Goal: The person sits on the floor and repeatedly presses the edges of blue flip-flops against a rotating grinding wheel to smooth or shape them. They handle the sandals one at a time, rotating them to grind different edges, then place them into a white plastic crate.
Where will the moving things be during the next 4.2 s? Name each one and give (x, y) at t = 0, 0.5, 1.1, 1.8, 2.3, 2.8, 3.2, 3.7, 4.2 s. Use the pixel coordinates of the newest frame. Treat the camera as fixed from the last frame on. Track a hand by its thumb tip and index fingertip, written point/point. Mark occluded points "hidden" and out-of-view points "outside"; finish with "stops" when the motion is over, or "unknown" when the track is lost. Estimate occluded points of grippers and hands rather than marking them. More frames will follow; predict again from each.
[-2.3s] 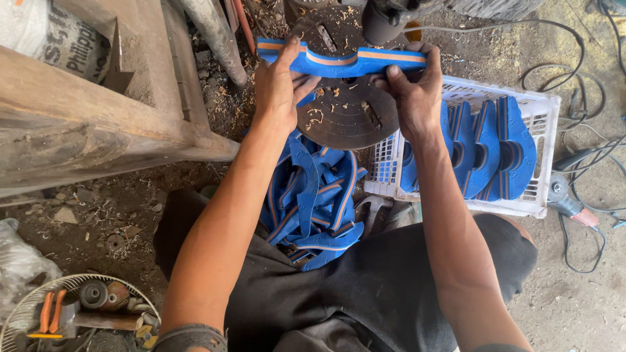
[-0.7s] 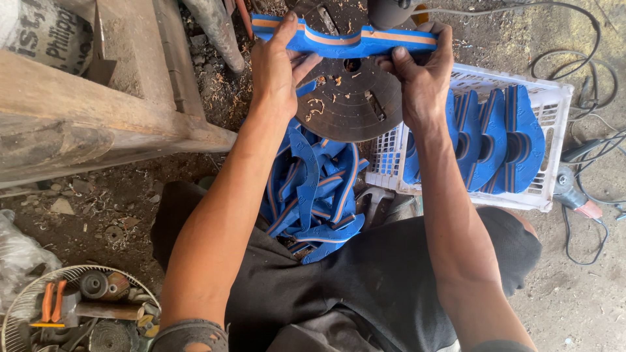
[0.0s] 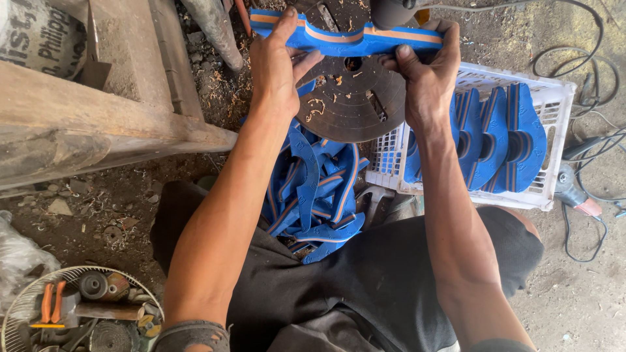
blue notched foam piece with orange stripe: (344, 41) (345, 40) (344, 39) (340, 47) (320, 45) (297, 41) (292, 39) stops
left hand: (290, 15)/(301, 16) (289, 13)/(299, 15) (289, 9)/(297, 12) (289, 14)/(298, 21) (287, 20)/(286, 23) (280, 31)/(244, 19) (275, 31)/(240, 21) stops
right hand: (398, 44)/(420, 28) (398, 45)/(422, 31) (400, 43)/(423, 27) (393, 52)/(412, 39) (378, 53)/(393, 36) (368, 49)/(371, 26) (366, 43)/(365, 37) stops

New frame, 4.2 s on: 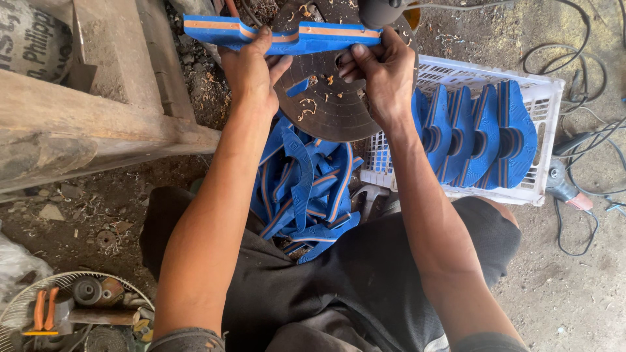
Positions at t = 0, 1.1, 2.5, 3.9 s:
blue notched foam piece with orange stripe: (283, 41) (285, 36) (280, 44) (339, 124)
left hand: (266, 31)/(233, 19) (265, 27)/(228, 15) (263, 30)/(226, 18) (325, 95)/(300, 66)
right hand: (357, 44)/(357, 40) (360, 41)/(358, 34) (348, 52)/(348, 41) (359, 140)/(356, 138)

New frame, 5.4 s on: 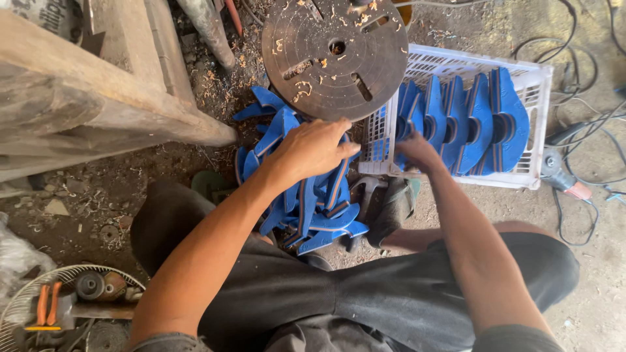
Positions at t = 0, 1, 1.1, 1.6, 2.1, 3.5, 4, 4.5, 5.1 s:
blue notched foam piece with orange stripe: (273, 139) (316, 56) (311, 47) (309, 33) (309, 32) (308, 28) (308, 27) (308, 26) (305, 32)
left hand: (357, 147)/(346, 128) (316, 49)/(305, 45) (313, 46)/(297, 40) (316, 31)/(299, 27) (313, 28)/(296, 26) stops
right hand: (394, 141)/(409, 132) (360, 71)/(369, 56) (358, 60)/(373, 47) (366, 39)/(374, 21) (365, 36)/(374, 16) (367, 35)/(375, 12) (369, 34)/(377, 13) (369, 33)/(377, 14) (366, 42)/(370, 22)

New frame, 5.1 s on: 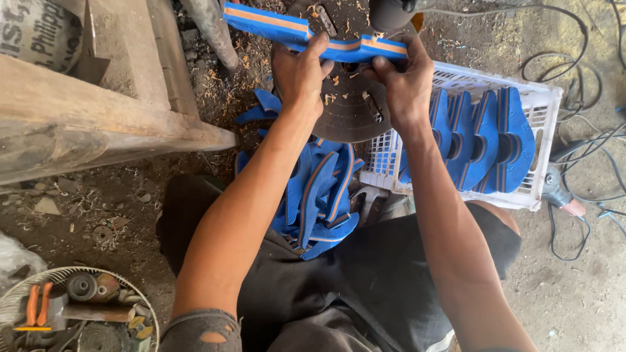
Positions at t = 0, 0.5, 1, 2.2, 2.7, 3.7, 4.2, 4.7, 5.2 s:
blue notched foam piece with orange stripe: (316, 41) (317, 36) (318, 32) (321, 29) (315, 35) (283, 36) stops
left hand: (325, 36)/(305, 29) (323, 34)/(306, 28) (325, 30)/(306, 20) (327, 25)/(309, 16) (323, 30)/(302, 22) (290, 32)/(240, 18) (292, 32)/(244, 22) (292, 31)/(247, 23) (292, 28)/(255, 18)
right hand: (378, 56)/(385, 36) (380, 52)/(388, 32) (383, 48)/(392, 29) (386, 48)/(395, 30) (375, 55)/(382, 39) (356, 49)/(354, 40) (358, 48)/(356, 39) stops

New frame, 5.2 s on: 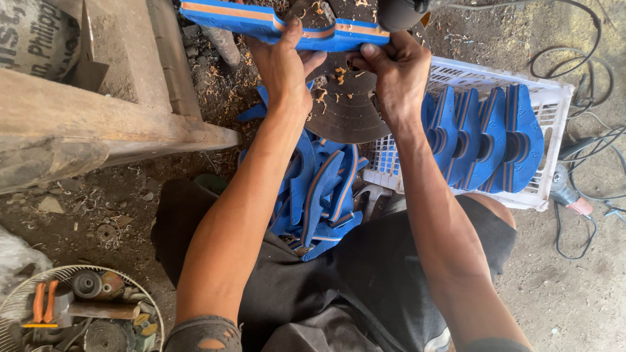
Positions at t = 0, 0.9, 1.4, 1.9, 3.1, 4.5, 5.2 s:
blue notched foam piece with orange stripe: (285, 29) (285, 25) (288, 17) (281, 23) (344, 66) (349, 40) (347, 39)
left hand: (296, 25)/(257, 14) (294, 19)/(253, 10) (305, 16)/(263, 7) (302, 24)/(257, 13) (273, 36)/(295, 46) (297, 14)/(309, 20) (294, 14)/(308, 21)
right hand: (368, 45)/(365, 37) (369, 40)/(370, 43) (366, 41)/(367, 31) (355, 49)/(354, 41) (405, 64)/(419, 49) (399, 41)/(424, 26) (397, 42)/(425, 25)

